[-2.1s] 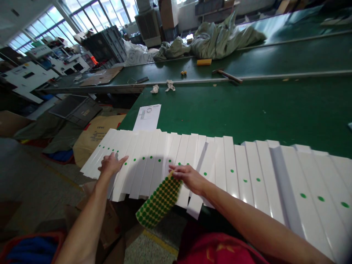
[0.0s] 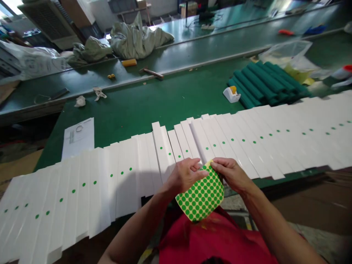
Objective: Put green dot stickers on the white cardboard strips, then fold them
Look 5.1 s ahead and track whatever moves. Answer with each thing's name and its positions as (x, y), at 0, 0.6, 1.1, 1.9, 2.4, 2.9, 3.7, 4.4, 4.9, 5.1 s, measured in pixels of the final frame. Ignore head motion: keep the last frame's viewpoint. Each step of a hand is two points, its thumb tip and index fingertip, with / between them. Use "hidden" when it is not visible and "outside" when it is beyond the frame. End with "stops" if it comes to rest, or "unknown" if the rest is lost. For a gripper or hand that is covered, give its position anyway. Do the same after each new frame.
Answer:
green dot sticker sheet: (201, 195) (191, 196) (193, 197) (206, 200) (209, 206) (194, 195) (194, 187) (190, 195) (187, 189) (180, 185)
left hand: (203, 170)/(203, 166) (196, 171)/(198, 173) (198, 166)/(199, 170) (192, 145)/(192, 149) (193, 144)/(188, 139) (201, 128)/(194, 120) (192, 124)/(186, 117) (165, 145)/(153, 136) unknown
right hand: (210, 164)/(209, 169) (202, 168)/(201, 175) (204, 169)/(205, 178) (223, 178)/(219, 184) (224, 185)/(220, 190) (218, 186)/(211, 188) (217, 176)/(210, 179) (209, 178)/(203, 181) (205, 169)/(202, 172) (194, 165)/(192, 169)

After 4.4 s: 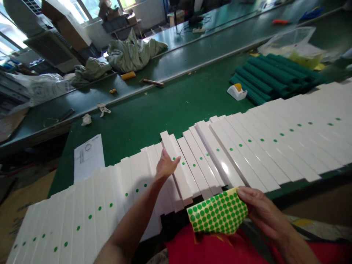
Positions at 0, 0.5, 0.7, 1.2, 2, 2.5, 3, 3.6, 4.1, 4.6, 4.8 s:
green dot sticker sheet: (218, 213) (214, 207) (205, 202) (181, 217) (176, 227) (181, 222) (180, 211) stops
right hand: (236, 191)/(230, 195) (230, 181)/(226, 184) (216, 178)/(214, 181) (182, 193)/(183, 192) (178, 199)/(180, 200) (186, 196)/(186, 197) (182, 191)/(184, 191) (181, 191)/(182, 191) (182, 190)/(183, 190) (180, 189)/(182, 189) (180, 190)/(181, 188)

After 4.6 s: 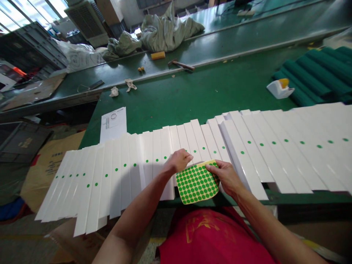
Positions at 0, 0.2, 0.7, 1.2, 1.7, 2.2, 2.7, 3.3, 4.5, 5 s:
green dot sticker sheet: (197, 183) (196, 184) (194, 185) (196, 189) (197, 186) (196, 186) (194, 191) (174, 198) (176, 203) (179, 194)
left hand: (191, 157)/(189, 163) (192, 169)/(194, 169) (188, 168)/(191, 170) (176, 152)/(177, 155) (176, 149)/(177, 145) (187, 169)/(190, 169) (173, 158)/(174, 159) (152, 165)/(154, 162) (150, 166)/(152, 164) (156, 163)/(158, 163)
right hand: (205, 166)/(204, 167) (204, 167)/(203, 167) (199, 168)/(200, 168) (202, 170)/(202, 172) (203, 167)/(203, 169) (201, 167)/(201, 168) (199, 171)/(199, 172) (173, 174)/(173, 174) (177, 172)/(174, 167) (185, 167)/(183, 163)

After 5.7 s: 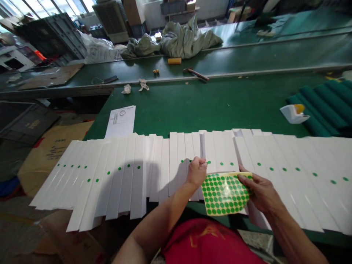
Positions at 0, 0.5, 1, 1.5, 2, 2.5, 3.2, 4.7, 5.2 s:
green dot sticker sheet: (225, 194) (218, 193) (206, 193) (202, 189) (196, 186) (189, 186) (191, 197) stops
left hand: (206, 165)/(207, 166) (174, 161)/(175, 161) (173, 160)/(174, 160) (181, 165)/(182, 167) (183, 184)/(186, 169) (181, 181)/(183, 169) (182, 178)/(185, 179) (175, 175)/(176, 177) (162, 169)/(164, 171)
right hand: (239, 176)/(237, 168) (234, 178)/(229, 172) (221, 177)/(217, 174) (215, 175)/(211, 173) (205, 174)/(207, 155) (191, 176)/(192, 180) (187, 176)/(190, 183) stops

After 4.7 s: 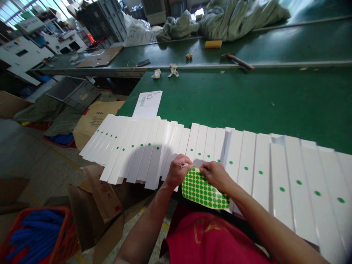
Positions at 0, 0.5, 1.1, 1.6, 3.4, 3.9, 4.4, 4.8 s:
green dot sticker sheet: (204, 190) (205, 191) (203, 190) (203, 190) (209, 198) (205, 196) (200, 196) (158, 184)
left hand: (191, 164)/(191, 166) (178, 156)/(179, 158) (190, 164)/(190, 168) (189, 167)/(189, 169) unknown
right hand: (203, 169)/(202, 175) (203, 171)/(203, 178) (203, 169)/(202, 176) (202, 169)/(200, 175) (204, 176)/(210, 184) (201, 176)/(208, 183) (195, 174)/(201, 181) (161, 168)/(167, 172)

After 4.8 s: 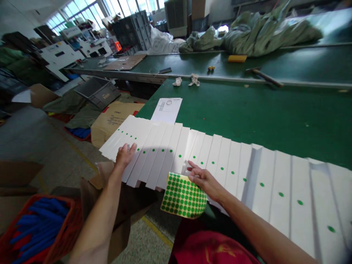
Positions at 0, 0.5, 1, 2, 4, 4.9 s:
green dot sticker sheet: (184, 196) (175, 192) (195, 188) (208, 198) hidden outside
creased white cardboard strip panel: (154, 155) (159, 157) (170, 159) (175, 165) (167, 158) (177, 161)
left hand: (136, 145)/(132, 147) (150, 151)/(140, 155) (157, 159)/(151, 161) (163, 168)/(161, 161) (183, 156)/(167, 146) (188, 166)/(176, 153)
right hand: (188, 178)/(193, 184) (183, 175)/(189, 183) (198, 169)/(201, 177) (210, 174)/(213, 181) unknown

